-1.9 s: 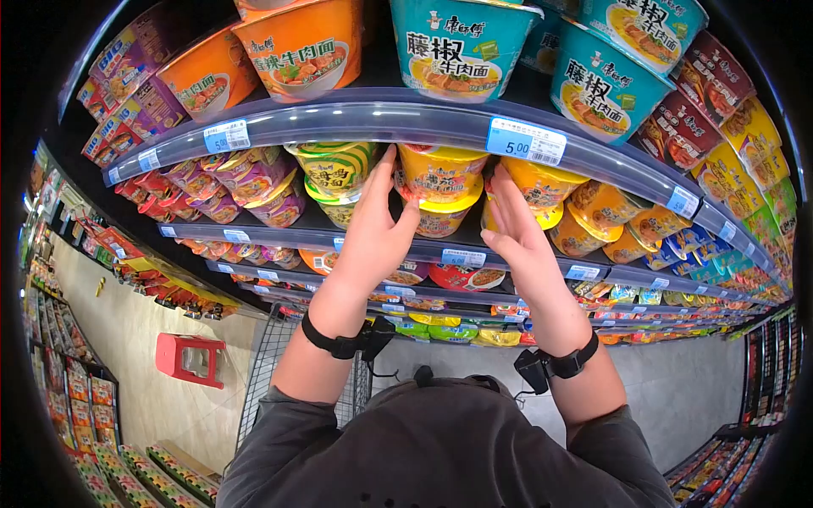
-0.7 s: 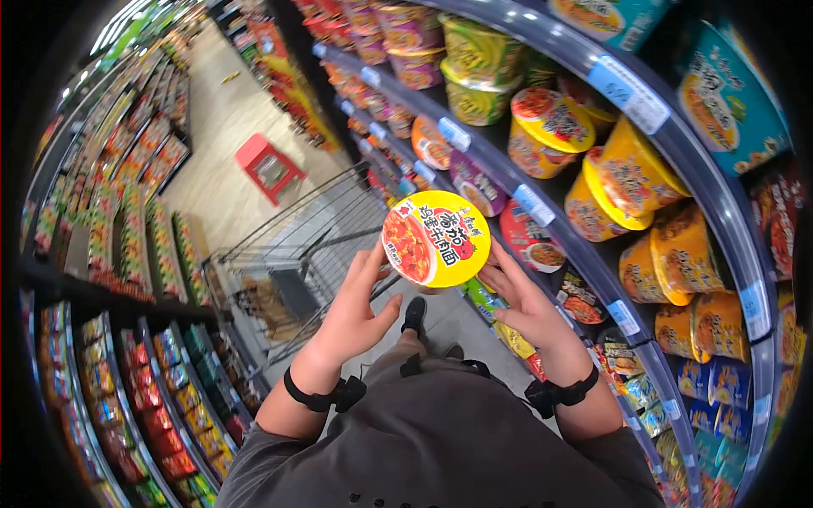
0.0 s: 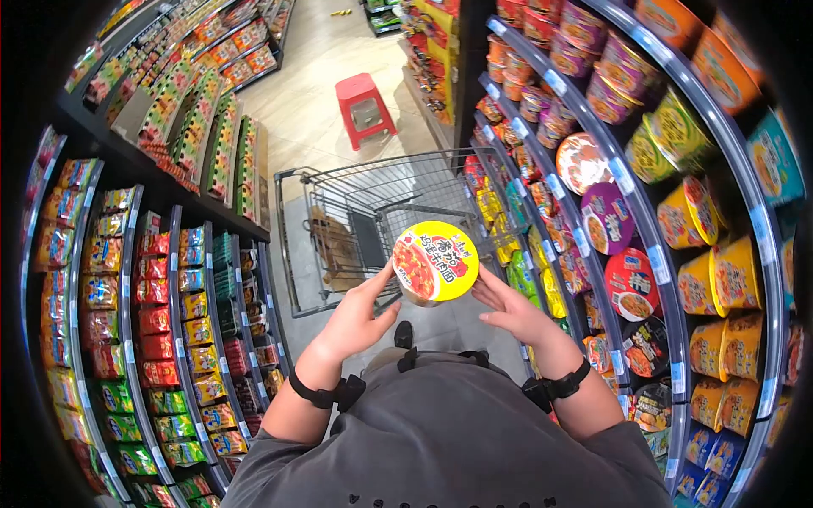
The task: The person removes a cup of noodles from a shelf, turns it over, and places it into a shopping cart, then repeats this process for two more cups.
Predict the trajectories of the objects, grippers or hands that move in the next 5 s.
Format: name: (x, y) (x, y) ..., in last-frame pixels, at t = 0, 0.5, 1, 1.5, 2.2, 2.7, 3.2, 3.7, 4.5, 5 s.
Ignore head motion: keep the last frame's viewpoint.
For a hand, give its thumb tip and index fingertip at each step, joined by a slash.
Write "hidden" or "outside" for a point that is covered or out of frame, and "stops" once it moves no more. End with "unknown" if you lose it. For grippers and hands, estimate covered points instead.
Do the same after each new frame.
yellow tomato noodle cup: (434, 263) (349, 254) (385, 245) (409, 264) stops
left hand: (395, 308)/(392, 256) (316, 273)/(321, 248) (362, 248)/(367, 249) (397, 269)/(396, 276) (398, 272)/(398, 281) (364, 234)/(364, 229) (335, 242)/(342, 231) (410, 238)/(422, 226) (576, 329)/(591, 313) (660, 315)/(681, 297)
right hand: (481, 320)/(475, 264) (379, 282)/(376, 245) (400, 246)/(396, 241) (416, 255)/(416, 259) (412, 258)/(412, 262) (431, 231)/(429, 234) (483, 276)/(480, 268) (540, 367)/(543, 349) (607, 472)/(618, 454) (657, 420)/(686, 393)

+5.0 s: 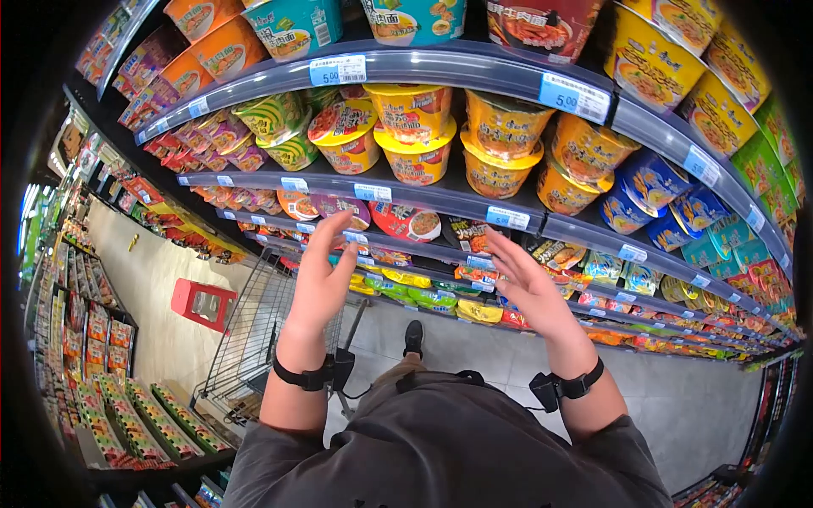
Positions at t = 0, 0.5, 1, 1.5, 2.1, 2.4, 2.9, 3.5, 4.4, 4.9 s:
yellow tomato noodle cup: (410, 112) (410, 112) (401, 120) (385, 210) (326, 350) (265, 406) (248, 421) (284, 385) (301, 380) (302, 379)
left hand: (352, 247)/(352, 212) (360, 116)/(359, 90) (358, 128)/(353, 88) (346, 271)/(317, 213) (312, 395)/(290, 359) (260, 438)/(240, 413) (243, 445)/(235, 433) (272, 393)/(277, 392) (284, 386)/(288, 389) (235, 418)/(233, 408)
right hand: (497, 285)/(494, 232) (433, 173)/(455, 107) (428, 170)/(450, 103) (454, 271)/(440, 191) (376, 371)/(349, 329) (303, 421)/(281, 399) (256, 423)/(254, 412) (283, 375)/(283, 374) (305, 369)/(308, 367) (290, 356)/(290, 354)

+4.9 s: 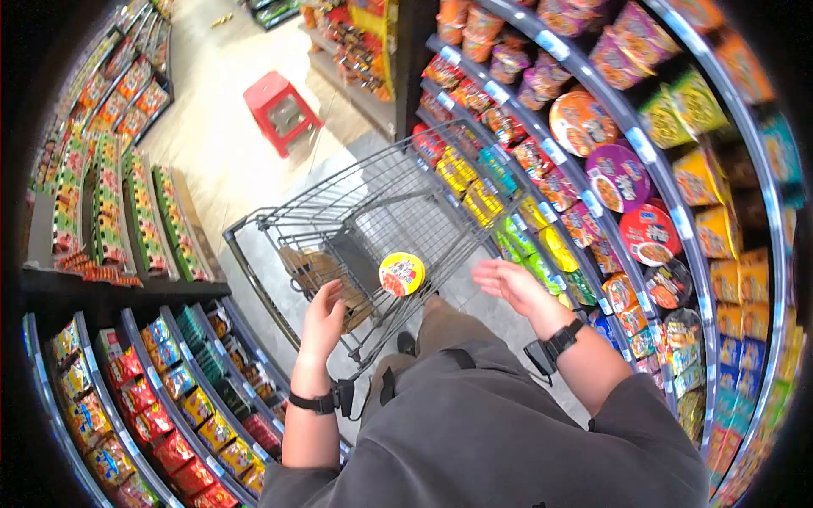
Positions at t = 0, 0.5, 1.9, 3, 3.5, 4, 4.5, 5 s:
golden braised beef noodle cup: (755, 280) (755, 280) (755, 280) (758, 292) (726, 349) (644, 375) (463, 380) (376, 341)
left hand: (340, 300)/(338, 282) (401, 312)/(404, 289) (709, 317)/(722, 301) (750, 286)/(765, 260) (706, 364)/(730, 339) (620, 407)/(638, 371) (424, 417)/(413, 373) (351, 361)/(348, 340)
right hand: (492, 271)/(480, 263) (580, 349)/(571, 334) (705, 387)/(715, 367) (749, 330)/(763, 310) (709, 392)/(727, 359) (643, 407)/(649, 370) (515, 407)/(492, 367) (416, 346)/(401, 324)

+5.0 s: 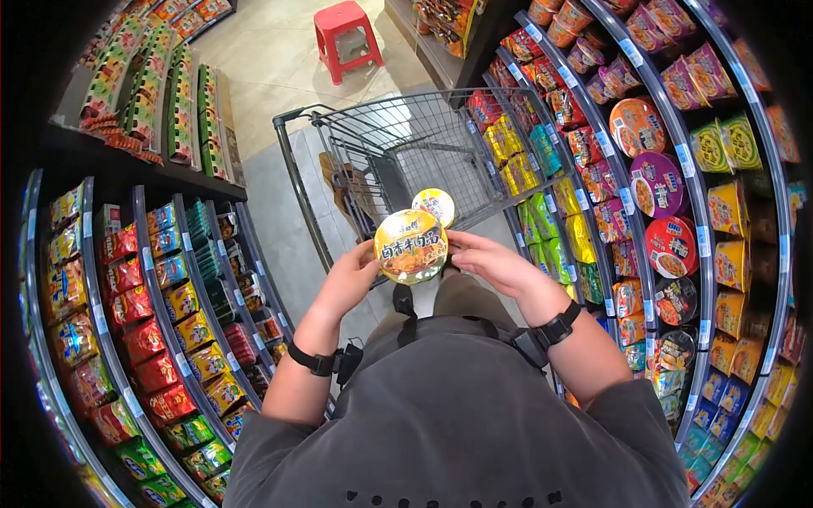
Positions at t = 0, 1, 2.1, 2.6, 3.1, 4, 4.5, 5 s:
golden braised beef noodle cup: (412, 246) (430, 204) stops
golden braised beef noodle cup: (727, 315) (727, 315) (727, 315) (727, 315) (727, 315) (727, 315) (730, 313) (724, 343)
left hand: (379, 262)/(378, 243) (413, 213)/(403, 212) (392, 213)/(396, 198) (500, 237)/(515, 222) (648, 312)/(654, 299) (724, 314)/(736, 292) (723, 320)/(742, 294) (711, 353)/(737, 330)
right hand: (455, 257)/(441, 236) (455, 201)/(445, 197) (554, 275)/(544, 261) (600, 350)/(595, 331) (639, 423)/(639, 408) (714, 360)/(732, 348) (717, 346)/(733, 337) (701, 382)/(724, 364)

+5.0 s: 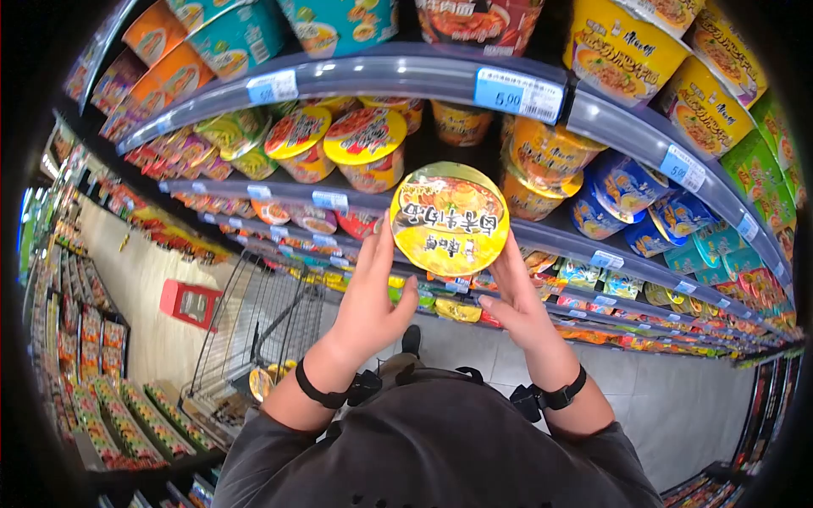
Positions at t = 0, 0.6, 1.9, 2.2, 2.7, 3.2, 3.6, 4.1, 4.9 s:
golden braised beef noodle cup: (448, 220) (350, 344) (202, 365) (238, 356) (269, 361) stops
left hand: (408, 282)/(387, 215) (324, 389)/(296, 346) (200, 386)/(197, 377) (227, 366)/(231, 363) (261, 367)/(265, 370) (257, 364)/(263, 365) (239, 367)/(243, 367) (200, 418)/(198, 409) (218, 372)/(216, 356)
right hand: (480, 301)/(502, 223) (402, 387)/(391, 327) (208, 367)/(205, 353) (235, 349)/(239, 347) (262, 349)/(267, 349) (264, 347)/(270, 347) (258, 342)/(264, 341) (255, 345)/(256, 344) (362, 363)/(357, 349)

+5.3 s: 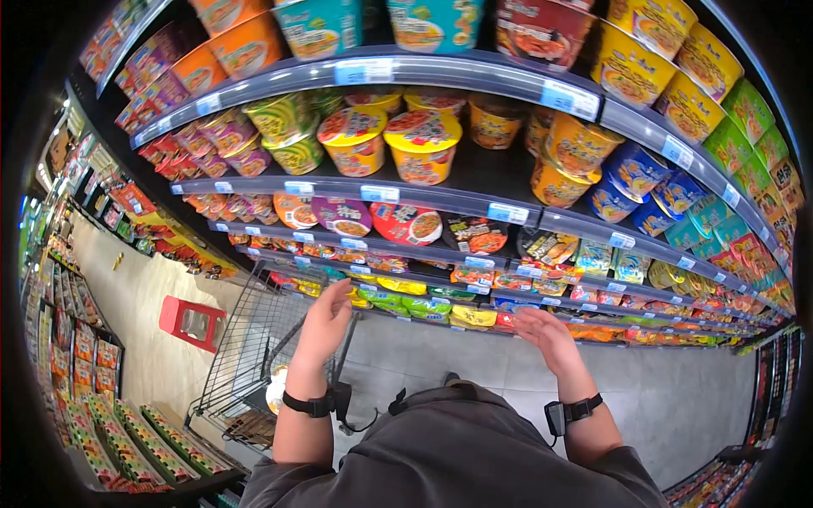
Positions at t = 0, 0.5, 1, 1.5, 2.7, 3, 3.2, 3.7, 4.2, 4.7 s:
yellow tomato noodle cup: (423, 146) (423, 146) (423, 146) (429, 146) (312, 364) (248, 417) (229, 429) (215, 402) (253, 377) (263, 377)
left hand: (349, 305)/(347, 282) (389, 253)/(387, 223) (390, 177)/(382, 146) (400, 177)/(388, 131) (303, 412)/(272, 376) (245, 454)/(223, 430) (228, 464)/(209, 442) (213, 424)/(205, 414) (252, 390)/(255, 391) (262, 387)/(265, 392)
right hand: (537, 323)/(524, 311) (534, 270)/(515, 252) (481, 178)/(473, 141) (468, 184)/(470, 135) (369, 373)/(342, 344) (287, 419)/(264, 398) (253, 428)/(237, 410) (222, 399)/(216, 384) (248, 365)/(251, 363) (258, 366)/(264, 367)

